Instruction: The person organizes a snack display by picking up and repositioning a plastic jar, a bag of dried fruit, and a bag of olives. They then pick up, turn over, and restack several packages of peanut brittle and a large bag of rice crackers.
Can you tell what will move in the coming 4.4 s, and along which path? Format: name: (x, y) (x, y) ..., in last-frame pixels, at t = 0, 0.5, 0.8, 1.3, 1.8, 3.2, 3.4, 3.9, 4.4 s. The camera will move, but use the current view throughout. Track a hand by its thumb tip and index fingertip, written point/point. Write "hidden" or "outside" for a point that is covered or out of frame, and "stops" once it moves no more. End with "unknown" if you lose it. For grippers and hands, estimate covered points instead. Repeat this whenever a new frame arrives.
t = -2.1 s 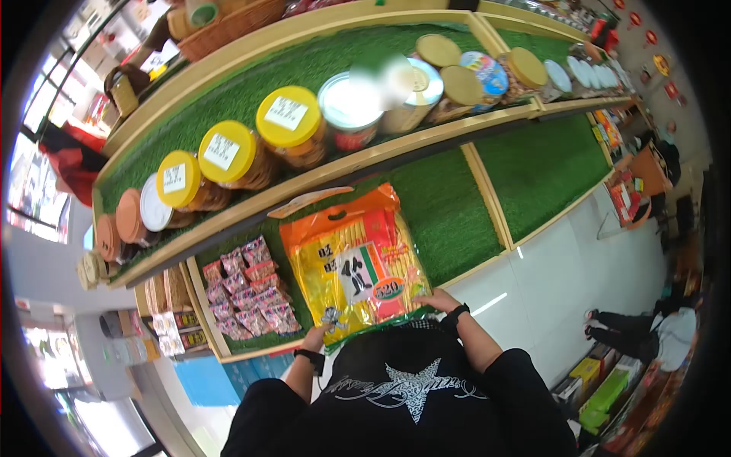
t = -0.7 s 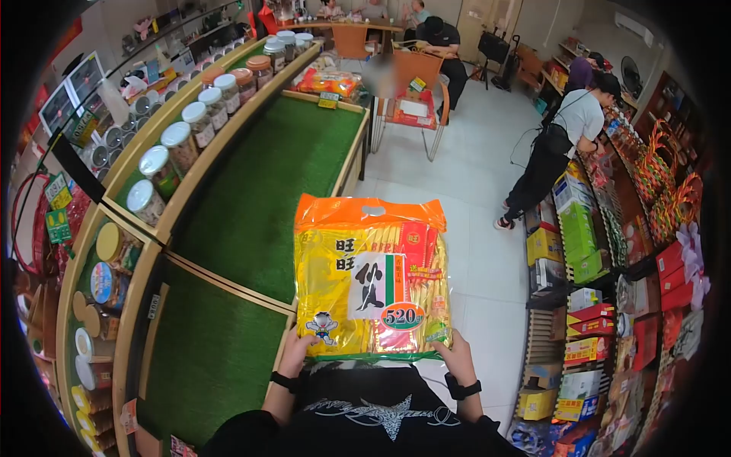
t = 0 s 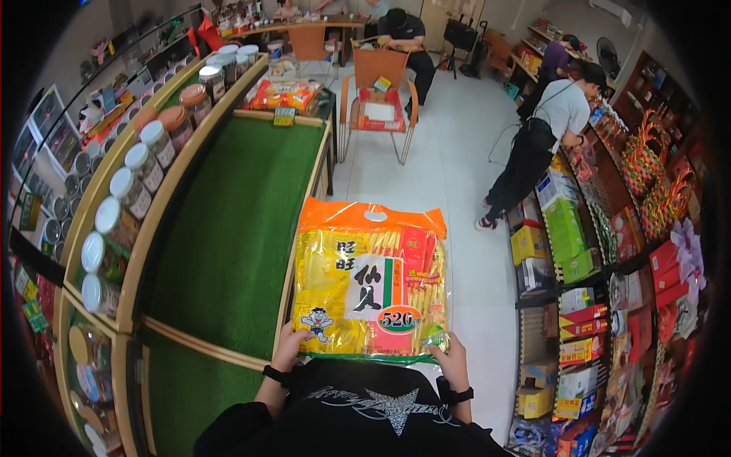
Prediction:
large yellow-orange rice cracker bag: (371, 280) (355, 210) (355, 198) (397, 130) (404, 130) (304, 85) (300, 78) (281, 86) (279, 94)
left hand: (310, 334)/(313, 321) (295, 257)/(298, 249) (306, 230)/(309, 229) (365, 158)/(366, 159) (373, 141)/(374, 144) (293, 94)/(294, 98) (296, 86)/(296, 89) (288, 91)/(288, 94) (304, 104)/(303, 112)
right hand: (432, 346)/(438, 337) (414, 272)/(422, 262) (416, 240)/(420, 234) (458, 161)/(460, 156) (457, 156)/(458, 153) (347, 77)/(344, 76) (337, 65)/(334, 65) (312, 68)/(310, 71) (306, 53)/(302, 52)

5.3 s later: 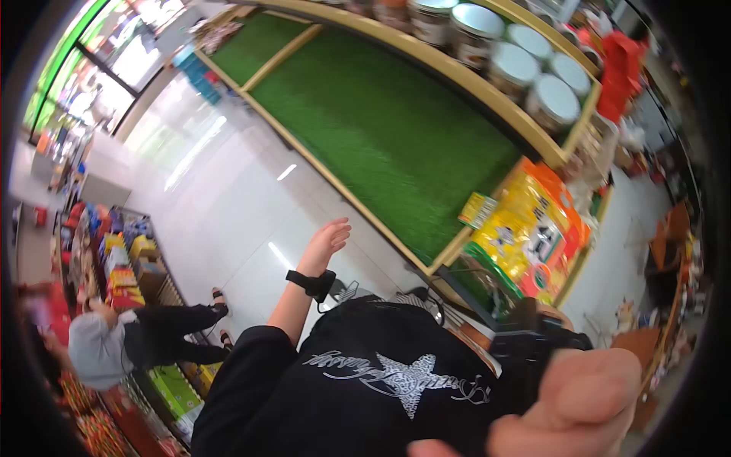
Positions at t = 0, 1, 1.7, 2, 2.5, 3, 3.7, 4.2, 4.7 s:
left hand: (338, 225)/(347, 221) (178, 269)/(175, 260) (173, 161)/(168, 153) (176, 146)/(174, 138) (142, 133)/(140, 126) (135, 149)/(133, 143) (139, 99)/(140, 96) (146, 88)/(147, 85) (131, 85)/(130, 82)
right hand: (404, 434)/(423, 443) (175, 200)/(167, 198) (224, 99)/(223, 99) (225, 108)/(226, 109) (184, 94)/(185, 95) (163, 106)/(165, 106) (164, 66)/(164, 66) (173, 64)/(174, 63) (154, 67)/(155, 66)

